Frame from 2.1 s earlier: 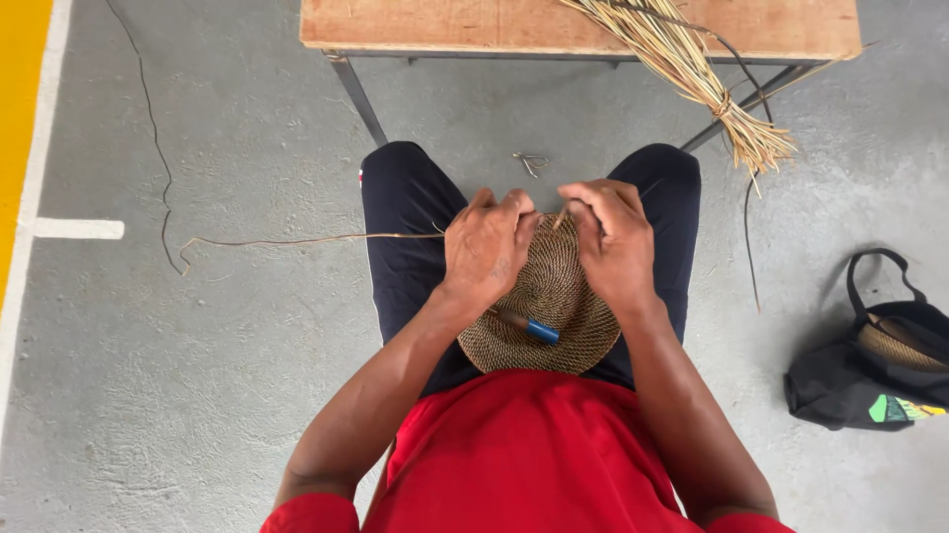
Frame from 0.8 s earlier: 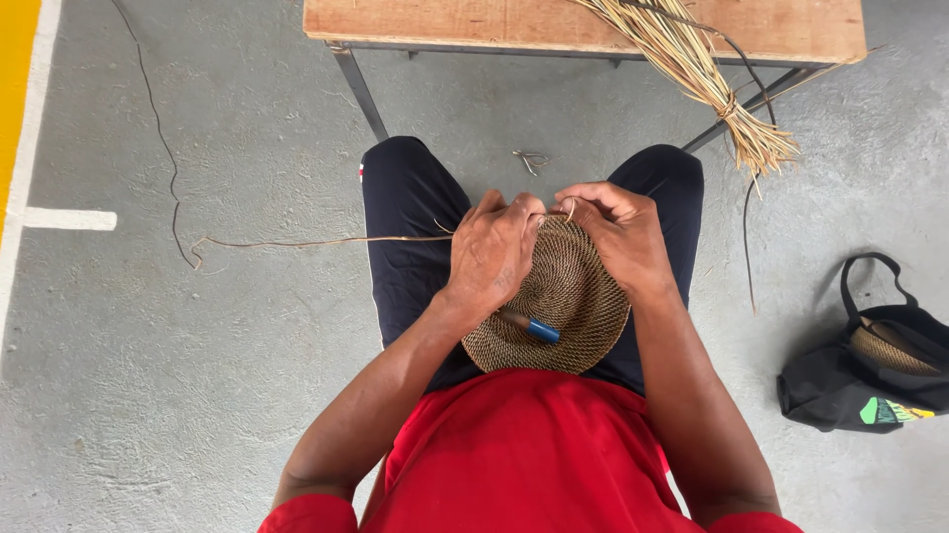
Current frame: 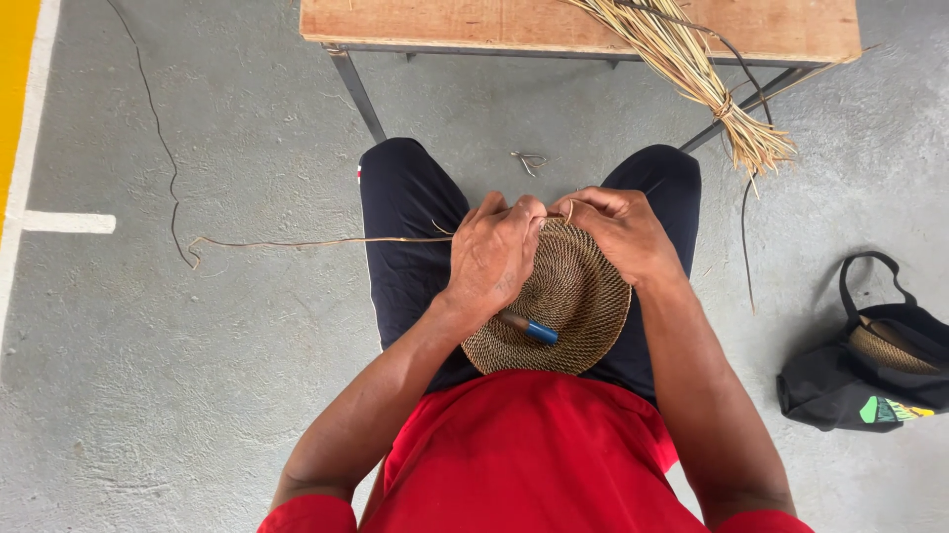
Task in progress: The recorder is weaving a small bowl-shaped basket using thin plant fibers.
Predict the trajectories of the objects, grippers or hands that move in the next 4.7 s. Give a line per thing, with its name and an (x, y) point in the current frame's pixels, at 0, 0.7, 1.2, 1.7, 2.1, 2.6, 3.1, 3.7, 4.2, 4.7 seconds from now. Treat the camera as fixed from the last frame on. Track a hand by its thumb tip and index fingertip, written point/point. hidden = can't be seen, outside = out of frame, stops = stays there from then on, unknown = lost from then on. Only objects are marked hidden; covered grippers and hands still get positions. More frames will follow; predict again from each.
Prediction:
left hand: (540, 219)/(534, 223) (530, 218)/(540, 182) (534, 220)/(526, 217) (540, 219)/(524, 221) (544, 222)/(521, 226) (532, 220)/(526, 221) (534, 221)/(531, 219) (530, 228)/(553, 195) (528, 227)/(551, 194) (535, 219)/(526, 221)
right hand: (563, 208)/(552, 207) (553, 224)/(557, 219) (557, 250)/(570, 234) (556, 242)/(561, 239) (562, 197)/(575, 172) (561, 204)/(555, 195) (564, 205)/(560, 196) (584, 203)/(578, 182) (550, 242)/(554, 236) (557, 235)/(558, 230)

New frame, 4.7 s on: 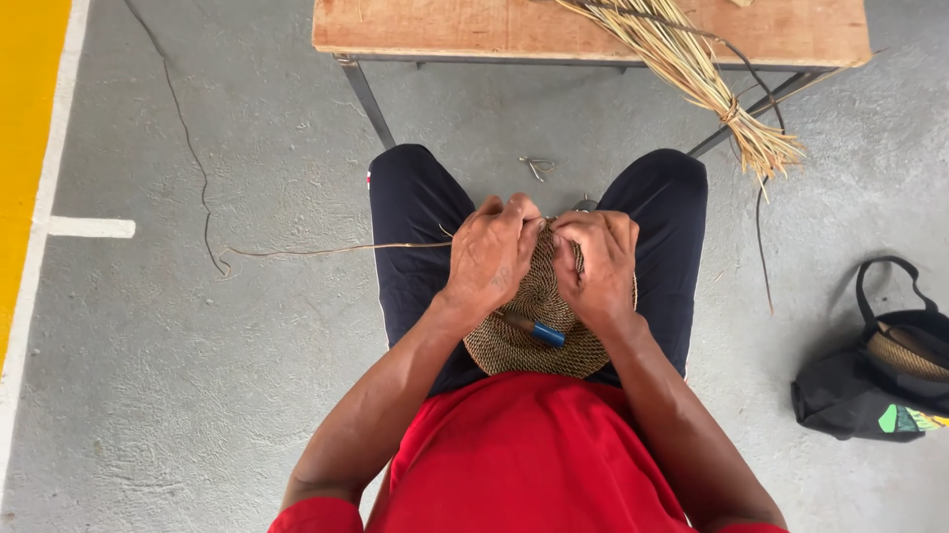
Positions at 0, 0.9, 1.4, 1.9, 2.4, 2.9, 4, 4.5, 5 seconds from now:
blue-handled awl: (537, 329) (537, 329) (537, 329) (537, 329) (537, 329) (537, 329) (537, 290) (536, 290) (544, 290)
long brown fiber strand: (294, 252) (291, 237) (285, 231) (286, 255) (290, 258) (285, 260) (290, 249) (289, 250) (287, 257)
left hand: (538, 222)/(528, 223) (553, 227)/(536, 222) (552, 229)/(540, 224) (543, 228)/(544, 214) (541, 227)/(543, 216) (542, 227)/(544, 216) (538, 225)/(529, 217) stops
right hand: (559, 237)/(560, 232) (576, 210)/(585, 171) (567, 226)/(565, 205) (567, 225)/(562, 210) (565, 224)/(562, 205) (564, 223)/(559, 211) (536, 279)/(533, 271) (544, 270)/(525, 274) (558, 265)/(531, 269)

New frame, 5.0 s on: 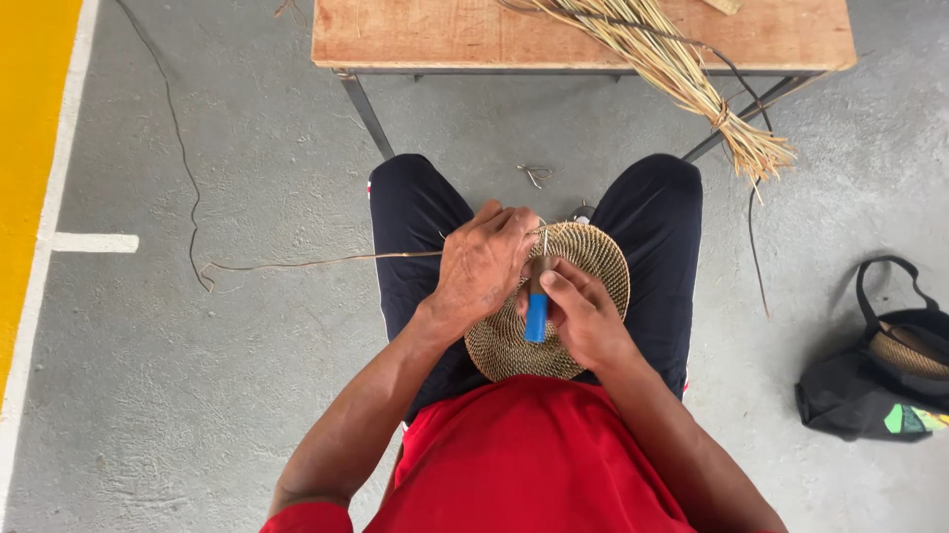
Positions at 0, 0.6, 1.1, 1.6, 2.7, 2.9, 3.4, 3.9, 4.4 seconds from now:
right hand: (555, 270)/(528, 274) (554, 268)/(526, 270) (541, 273)/(517, 275) (548, 269)/(520, 270) (540, 267)/(517, 280) (538, 277)/(515, 284) (546, 267)/(515, 275) (533, 277)/(514, 291) (549, 267)/(518, 280)

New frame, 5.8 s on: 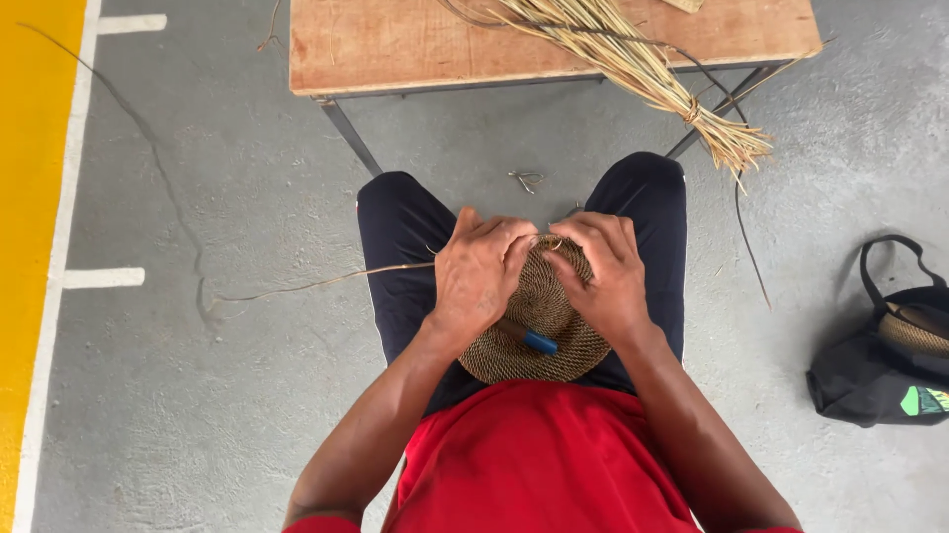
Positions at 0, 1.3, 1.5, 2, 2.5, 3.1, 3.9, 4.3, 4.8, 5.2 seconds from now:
long brown fiber strand: (282, 290) (247, 278) (262, 276) (252, 276) (263, 276) (265, 277) (262, 259) (281, 270) (274, 270) (302, 265)
left hand: (533, 239)/(529, 234) (539, 242)/(528, 238) (540, 242)/(527, 240) (539, 242)/(528, 239) (540, 240)/(528, 242) (536, 236)/(526, 238) (553, 242)/(530, 242) (536, 245)/(521, 239) stops
right hand: (552, 248)/(562, 226) (557, 239)/(553, 222) (557, 240)/(553, 225) (560, 239)/(555, 225) (559, 237)/(550, 230) (550, 245)/(555, 238) (556, 236)/(560, 224) (546, 248)/(548, 229) (556, 239)/(557, 230) (544, 228)/(542, 230)

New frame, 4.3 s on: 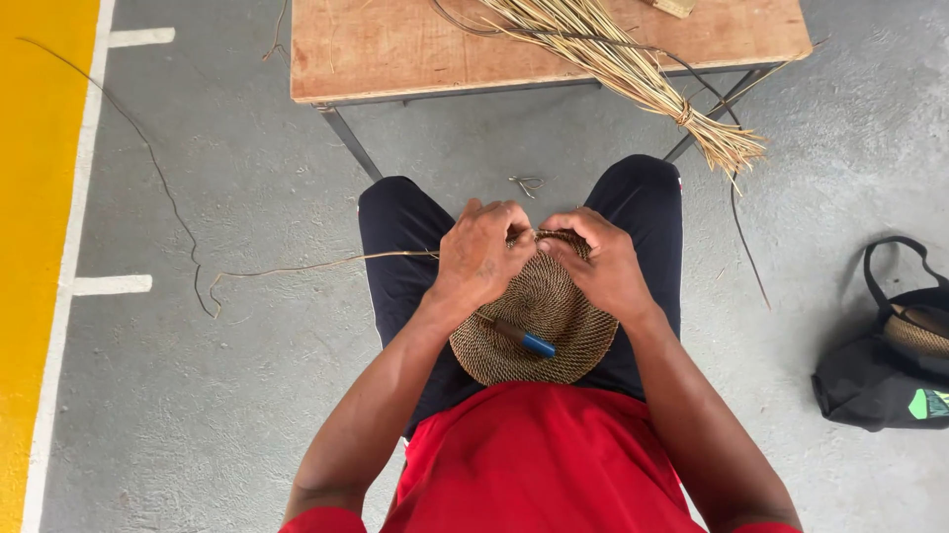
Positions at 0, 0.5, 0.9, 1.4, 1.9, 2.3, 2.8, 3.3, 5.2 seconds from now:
blue-handled awl: (526, 339) (526, 339) (526, 339) (531, 333) (538, 304) (532, 295) (531, 293) (527, 289) (520, 275)
long brown fiber strand: (282, 269) (274, 269) (301, 264) (304, 264) (294, 270) (292, 272) (296, 272) (295, 268) (300, 296)
left hand: (533, 241)/(517, 236) (528, 234)/(523, 234) (528, 236)/(527, 233) (521, 229)/(529, 222) (519, 227)/(529, 220) (516, 229)/(525, 223) (517, 230)/(526, 224) (518, 234)/(528, 225) (488, 228)/(487, 214)
right hand: (542, 243)/(544, 225) (551, 235)/(552, 226) (540, 224)/(539, 227) (521, 322)/(529, 296) (535, 288)/(539, 282) (535, 274)/(529, 274) (537, 271)/(519, 273) (539, 266)/(518, 268) unknown

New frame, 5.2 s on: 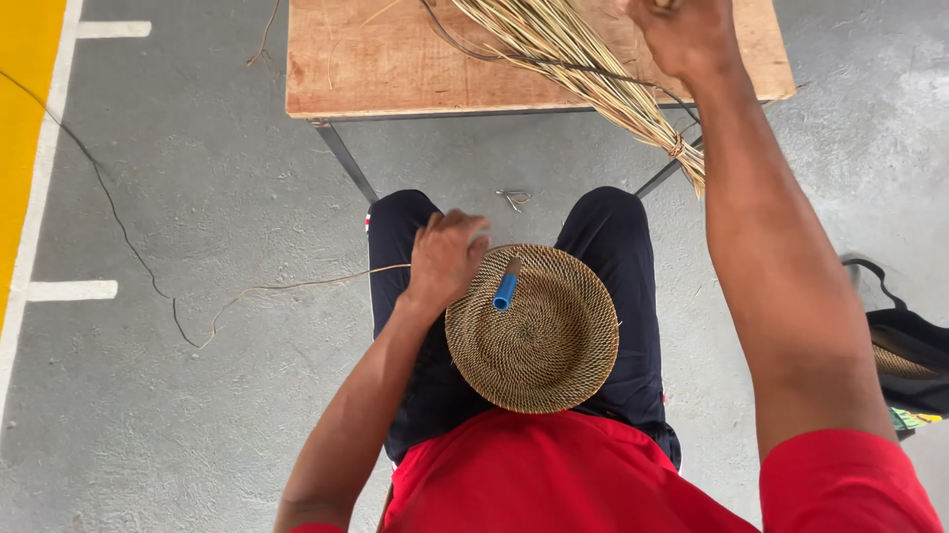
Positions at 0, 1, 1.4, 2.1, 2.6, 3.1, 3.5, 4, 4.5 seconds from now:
woven basket: (531, 327) (582, 345) stops
small wooden-handled knife: hidden (619, 124) (636, 98) (648, 49) (660, 40) (666, 44) (666, 111) (668, 220) (586, 258)
tied bundle of plant fibers: (601, 81) (586, 51) (584, 56) (595, 69) (615, 61) (628, 59) (649, 53) stops
pale plant fiber strip: hidden (539, 70) (546, 80) (63, 111) (116, 153) (108, 214) (201, 115) (428, 309) (569, 252)
left hand: (487, 238)/(486, 223) (524, 24)/(519, 43) (527, 13)/(519, 28) (0, 162)/(29, 169) (33, 175)/(54, 189) (46, 245)/(61, 256) (92, 236)/(110, 251) (560, 256)/(555, 240) (548, 261)/(561, 283)

